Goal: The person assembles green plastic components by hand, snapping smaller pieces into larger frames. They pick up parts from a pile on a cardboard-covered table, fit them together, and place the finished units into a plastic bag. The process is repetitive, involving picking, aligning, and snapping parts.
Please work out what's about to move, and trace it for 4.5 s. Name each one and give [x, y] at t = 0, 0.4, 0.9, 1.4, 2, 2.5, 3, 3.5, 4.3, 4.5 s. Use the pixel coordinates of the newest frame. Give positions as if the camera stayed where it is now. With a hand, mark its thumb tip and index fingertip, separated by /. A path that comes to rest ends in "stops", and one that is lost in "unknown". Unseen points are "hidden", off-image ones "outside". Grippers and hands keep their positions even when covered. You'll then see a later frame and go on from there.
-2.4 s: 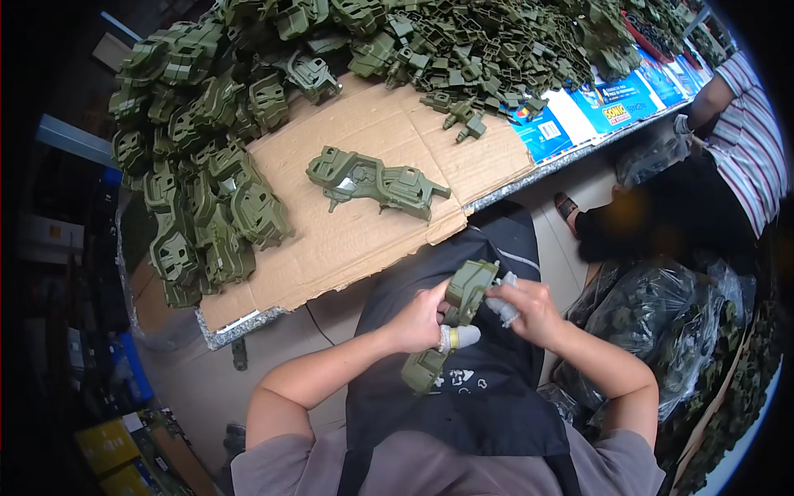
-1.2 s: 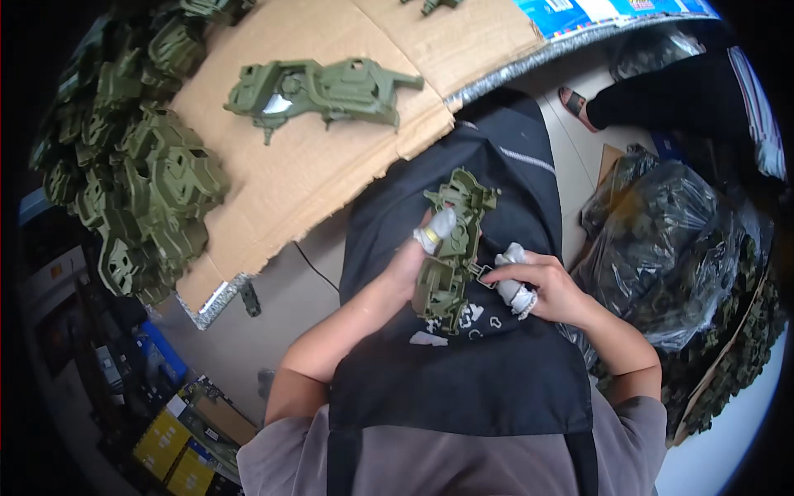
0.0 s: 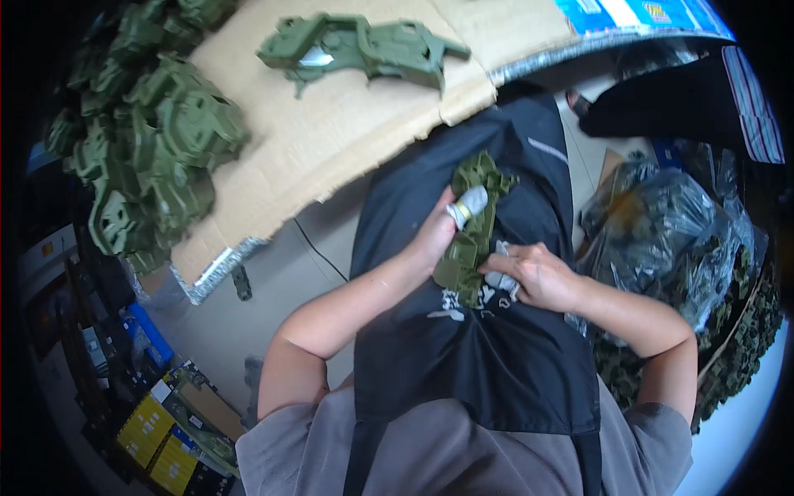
green plastic lower body shell: [471, 229] [474, 216] [327, 175] [349, 147] [458, 258] [441, 257] [437, 251] [462, 222] [478, 214] [503, 205]
green plastic upper body shell: [362, 50] [362, 50] [400, 29] [384, 126] [458, 268] [444, 267] [440, 263] [463, 239] [474, 230] [511, 193]
left hand: [471, 202]/[476, 181] [469, 182]/[481, 171] [281, 187]/[312, 136] [389, 166]/[357, 126] [493, 288]/[533, 202] [445, 270]/[488, 220] [440, 262]/[485, 219] [419, 264]/[404, 191] [467, 268]/[449, 166] [502, 249]/[460, 137]
right hand: [516, 279]/[484, 267] [526, 257]/[495, 247] [467, 142]/[479, 47] [453, 243]/[461, 157] [519, 278]/[521, 207] [504, 273]/[489, 221] [503, 267]/[485, 229] [523, 250]/[513, 205] [496, 223]/[481, 148] [523, 233]/[540, 134]

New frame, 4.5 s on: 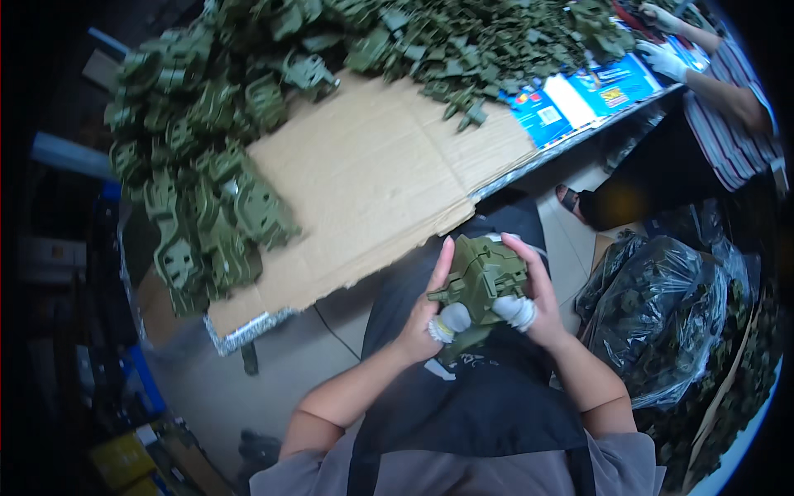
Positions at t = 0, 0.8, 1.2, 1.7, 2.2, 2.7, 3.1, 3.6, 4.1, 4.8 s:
green plastic lower body shell: [478, 291] [487, 320] [613, 31] hidden hidden hidden hidden hidden hidden hidden
green plastic upper body shell: [484, 283] [485, 306] [610, 25] hidden hidden hidden hidden hidden hidden hidden
green plastic lower body shell: hidden hidden hidden outside [409, 66] [332, 260] [382, 286] [426, 319] [430, 333] [430, 325]
green plastic upper body shell: hidden hidden hidden outside [410, 45] [441, 230] [379, 158] [393, 158] stops
small green plastic axle piece: hidden hidden hidden hidden hidden hidden [466, 104] [492, 142] [463, 301] [465, 286]
left hand: [478, 322]/[447, 245] [431, 348]/[424, 286] [423, 216]/[369, 131] [251, 6]/[182, 11] [419, 148]/[390, 84] [329, 298]/[348, 252] [359, 299]/[400, 264] [436, 305]/[441, 271] [450, 314]/[458, 296] [449, 308]/[458, 291]
right hand: [492, 310]/[504, 238] [542, 333]/[550, 278] [637, 52]/[647, 34] [581, 24]/outside [413, 127]/[469, 48] [486, 283]/[486, 188] [431, 165]/[415, 124] [508, 154]/[504, 139] [487, 316]/[475, 304] [498, 298]/[474, 292]

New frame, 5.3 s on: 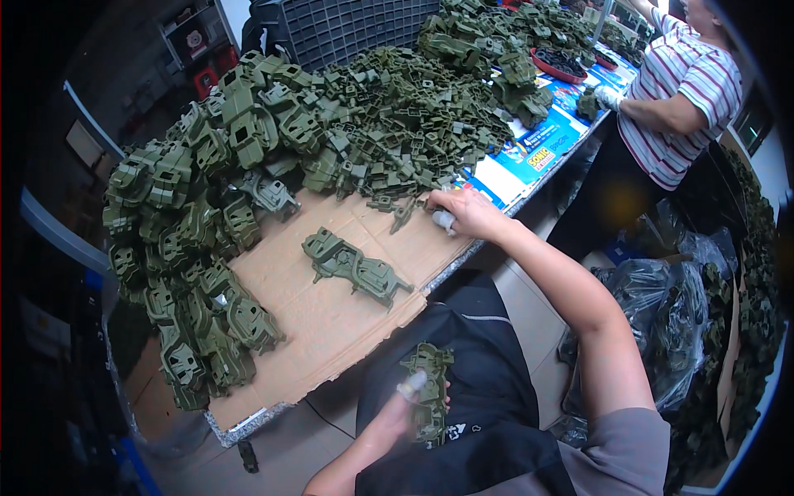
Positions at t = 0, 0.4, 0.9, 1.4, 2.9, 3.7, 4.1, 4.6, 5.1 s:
green plastic lower body shell: [429, 394] [434, 401] [440, 400] [434, 395] [416, 413] [415, 395] [413, 399] [431, 379] [442, 370]
green plastic upper body shell: [355, 267] [355, 267] [355, 267] [355, 267] [420, 422] [423, 407] [420, 409] [442, 371] [438, 362]
small green plastic axle piece: [431, 205] [454, 385] [448, 420] hidden hidden hidden hidden hidden hidden
left hand: [420, 374]/[441, 374] [423, 375]/[445, 376] [433, 374]/[434, 361] [425, 371]/[431, 359] [430, 428]/[442, 378] [399, 424]/[378, 381] [410, 423]/[398, 381] [442, 401]/[394, 344] [409, 439]/[349, 339]
right hand: [444, 219]/[431, 206] [482, 389]/[469, 379] [479, 419]/[458, 418] [484, 415]/[447, 417] [467, 416]/[438, 380] [469, 386]/[447, 356] [424, 410]/[387, 375] [449, 382]/[445, 327] [491, 380]/[488, 324]

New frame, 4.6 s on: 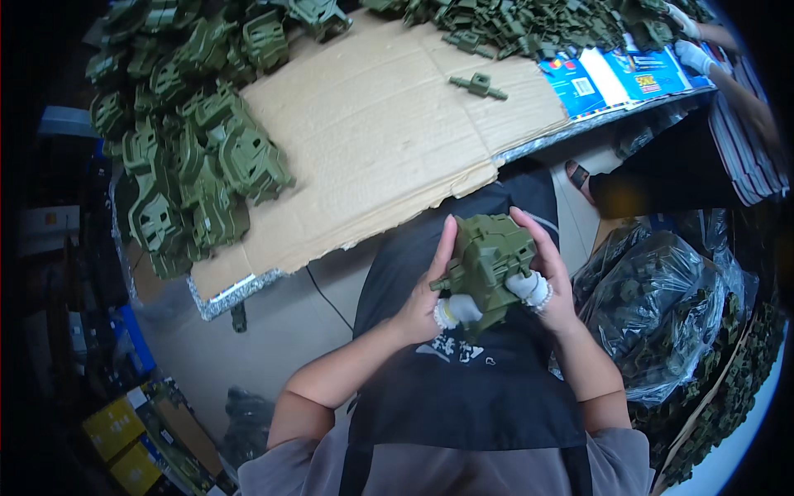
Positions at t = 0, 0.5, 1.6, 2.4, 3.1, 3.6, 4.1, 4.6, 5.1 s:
green plastic lower body shell: [481, 275] [513, 273] outside hidden hidden hidden hidden hidden hidden
green plastic upper body shell: [489, 265] [485, 252] outside hidden hidden hidden hidden hidden hidden
small green plastic axle piece: [478, 87] [478, 87] [478, 87] [478, 87] [478, 87] [472, 97] [477, 301] [499, 292] [487, 285]
green plastic lower body shell: hidden hidden hidden [351, 201] [331, 225] [421, 284] [439, 301] stops
green plastic upper body shell: [149, 192] [149, 192] [149, 192] [366, 175] [455, 148] [401, 122] stops
left hand: [485, 308]/[447, 214] [434, 349]/[396, 193] [187, 230]/[131, 226] [342, 304]/[355, 313] [285, 245]/[355, 215] [418, 265]/[436, 236] [453, 277]/[462, 262] [454, 287]/[470, 267] [464, 292]/[476, 274]
right hand: [504, 287]/[515, 212] [560, 306]/[589, 235] [616, 8]/outside [456, 146]/[452, 15] [496, 231]/[461, 132] [480, 112]/[486, 93] [493, 318]/[487, 302] [505, 301]/[495, 283] [500, 303]/[494, 285]

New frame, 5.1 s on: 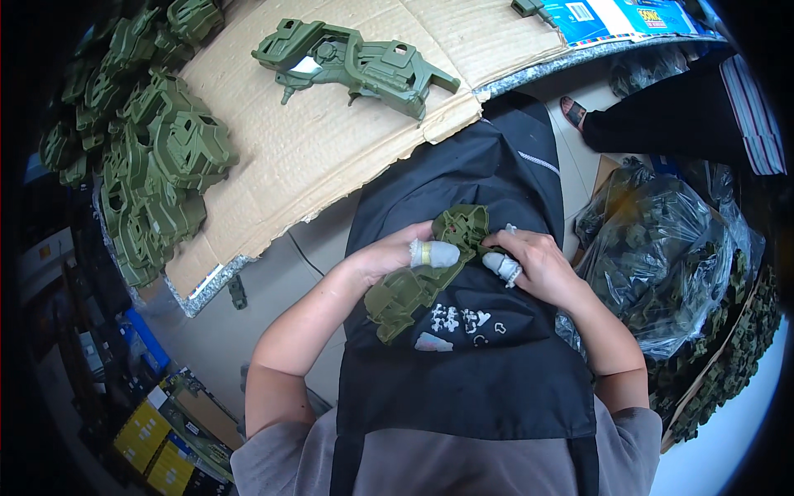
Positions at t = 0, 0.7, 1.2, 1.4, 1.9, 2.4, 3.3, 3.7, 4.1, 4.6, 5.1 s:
green plastic lower body shell: [427, 273] [425, 273] [425, 234] [452, 238] [455, 260] [457, 258] [286, 210] [306, 177] [412, 209] [421, 268] [437, 256]
green plastic upper body shell: [354, 67] [354, 67] [354, 67] [354, 67] [354, 67] [354, 67] [368, 22] [328, 158] [398, 224] [421, 278] [438, 269]
small green plastic axle piece: [531, 7] [531, 7] [531, 7] [539, 4] [472, 300] [463, 298] hidden hidden hidden hidden hidden
left hand: [454, 255]/[468, 230] [451, 253]/[463, 231] [426, 205]/[442, 193] [444, 204]/[467, 207] [459, 229]/[462, 209] [455, 230]/[461, 206] [248, 227]/[263, 176] [339, 182]/[299, 145] [313, 284]/[252, 185] [419, 279]/[462, 225] [426, 296]/[421, 198]
right hand: [497, 263]/[489, 243] [499, 253]/[478, 239] [533, 103]/[519, 75] [552, 20]/[550, 4] [507, 316]/[489, 305] [494, 308]/[474, 299] [414, 99]/[415, 26] [407, 262]/[394, 187] [489, 283]/[481, 187] [494, 282]/[470, 233] [486, 273]/[468, 224]

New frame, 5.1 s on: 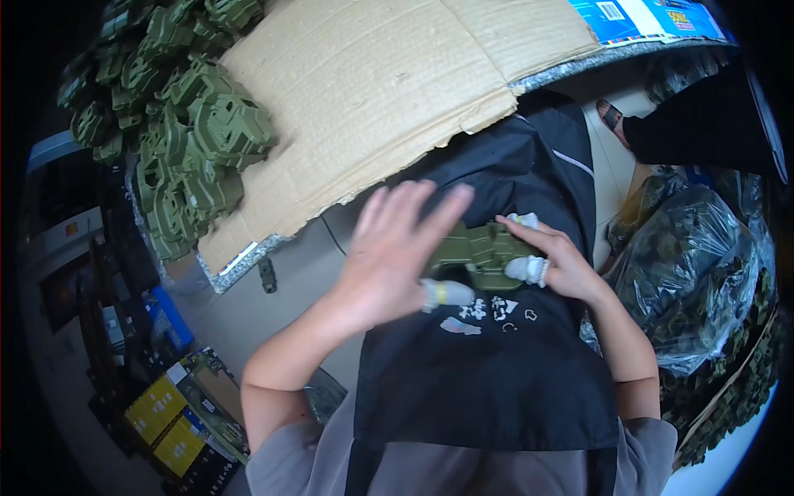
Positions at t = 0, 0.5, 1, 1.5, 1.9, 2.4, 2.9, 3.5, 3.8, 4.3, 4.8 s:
green plastic lower body shell: [469, 248] [464, 254] [463, 247] [483, 246] [479, 246] [492, 226] [567, 228] [579, 178] hidden [676, 2] hidden
green plastic upper body shell: [469, 262] [462, 265] [464, 258] [483, 260] [480, 261] [501, 213] [560, 214] [562, 163] hidden outside hidden
left hand: [455, 286]/[456, 188] [446, 292]/[437, 220] [445, 283]/[431, 218] [452, 273]/[442, 228] [449, 271]/[437, 228] [489, 276]/[427, 176] [516, 257]/[507, 156] [512, 242]/[432, 83] [440, 166]/[399, 83] [311, 177]/[283, 143] [176, 221]/[155, 214]
right hand: [516, 269]/[501, 218] [457, 252]/[431, 202] [461, 272]/[424, 213] [474, 251]/[420, 202] [475, 246]/[423, 213] [518, 237]/[507, 146] [596, 248]/[612, 178] [634, 223]/[647, 146] unknown

